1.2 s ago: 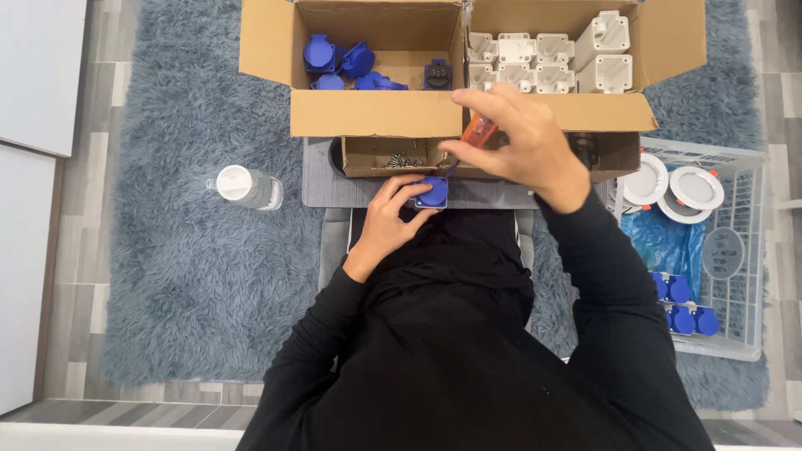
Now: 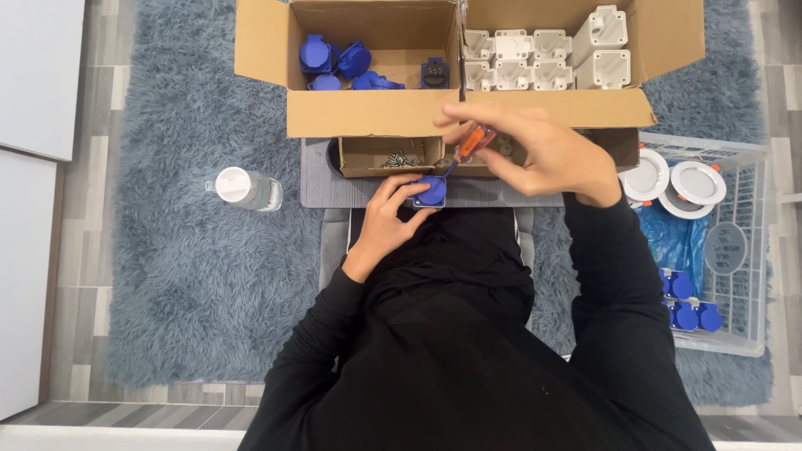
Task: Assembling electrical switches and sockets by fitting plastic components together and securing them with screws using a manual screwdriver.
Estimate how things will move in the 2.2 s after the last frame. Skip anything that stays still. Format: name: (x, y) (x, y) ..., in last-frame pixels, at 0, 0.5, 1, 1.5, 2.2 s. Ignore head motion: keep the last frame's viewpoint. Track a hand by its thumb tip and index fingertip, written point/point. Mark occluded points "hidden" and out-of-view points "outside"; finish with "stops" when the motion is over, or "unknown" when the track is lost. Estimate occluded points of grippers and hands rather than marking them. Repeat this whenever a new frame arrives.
orange-handled screwdriver: (467, 147) (468, 150) (477, 144) (464, 147) (493, 139)
right hand: (483, 153)/(450, 104) (447, 146)/(453, 104) (470, 145)/(476, 97) (462, 150)/(481, 126) (508, 139)/(532, 117)

